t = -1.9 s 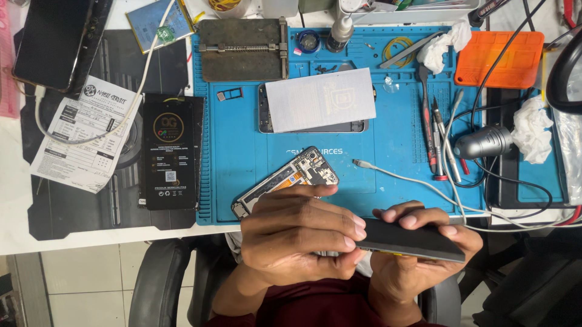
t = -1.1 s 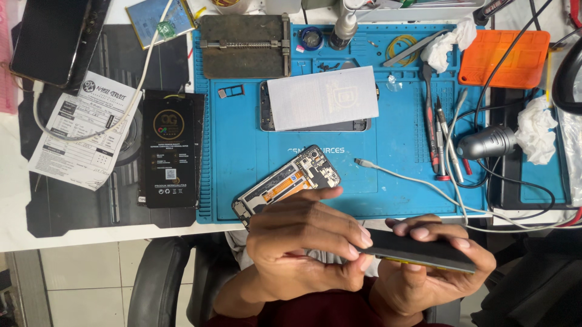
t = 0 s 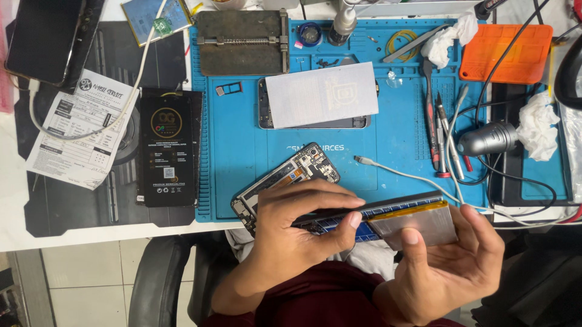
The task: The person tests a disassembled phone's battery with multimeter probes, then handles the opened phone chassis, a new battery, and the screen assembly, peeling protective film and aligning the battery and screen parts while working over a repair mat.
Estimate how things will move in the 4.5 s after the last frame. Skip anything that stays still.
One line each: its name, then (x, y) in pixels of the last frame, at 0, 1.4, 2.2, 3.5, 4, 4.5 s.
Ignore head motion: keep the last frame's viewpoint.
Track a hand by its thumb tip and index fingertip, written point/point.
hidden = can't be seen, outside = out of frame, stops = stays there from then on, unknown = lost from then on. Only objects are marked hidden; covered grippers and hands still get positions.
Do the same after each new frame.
blue battery activation board: (359, 221) (355, 210) (394, 164) (377, 249) (370, 252) (367, 251)
silver battery with yellow edges: (414, 225) (407, 206) (505, 189) (554, 151) (531, 142) (515, 136)
left hand: (360, 217)/(358, 202) (352, 194)/(356, 183) (360, 191)/(344, 133) (402, 279)/(362, 208) (398, 277)/(378, 225) (394, 276)/(379, 227)
right hand: (410, 225)/(470, 207) (400, 206)/(457, 193) (514, 182)/(500, 161) (556, 164)/(548, 131) (533, 157)/(532, 120) (517, 152)/(521, 116)

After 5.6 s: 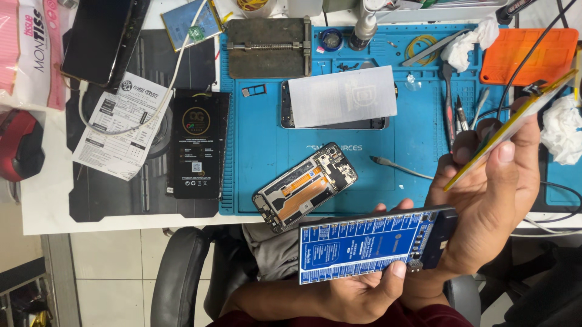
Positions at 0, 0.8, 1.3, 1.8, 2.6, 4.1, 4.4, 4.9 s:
silver battery with yellow edges: (511, 129) (498, 128) (502, 135) (502, 134) (504, 135) (504, 136) (504, 139) (504, 143)
left hand: (404, 269)/(398, 219) (397, 268)/(395, 222) (402, 268)/(395, 224) (403, 270)/(379, 210) (410, 275)/(404, 226) (411, 274)/(399, 218) (410, 274)/(394, 216) (410, 275)/(395, 215)
right hand: (507, 144)/(513, 109) (493, 142)/(499, 109) (499, 150)/(505, 120) (499, 149)/(502, 124) (502, 148)/(505, 125) (504, 147)/(513, 119) (508, 145)/(519, 112) (505, 149)/(518, 118)

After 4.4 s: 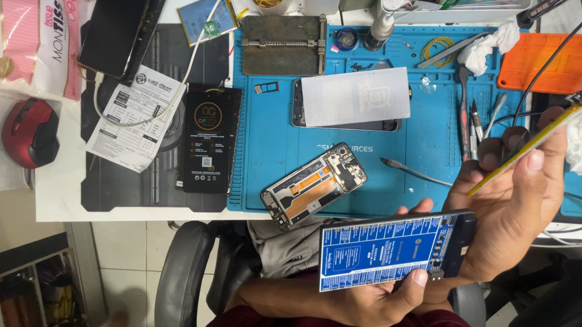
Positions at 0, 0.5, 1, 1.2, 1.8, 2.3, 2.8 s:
blue battery activation board: (397, 250) (397, 252) (399, 254) (396, 250) (396, 250) (378, 231) (382, 243)
silver battery with yellow edges: (528, 147) (528, 151) (530, 157) (524, 158) (524, 156) (507, 136) (565, 148)
left hand: (424, 281)/(409, 221) (424, 282)/(410, 221) (424, 282)/(408, 221) (421, 280)/(406, 221) (422, 277)/(417, 226) (403, 263)/(385, 201) (413, 270)/(387, 210)
right hand: (533, 153)/(544, 119) (530, 158)/(542, 126) (535, 161)/(554, 118) (533, 159)/(550, 124) (527, 159)/(549, 117) (507, 148)/(522, 114) (555, 165)/(566, 130)

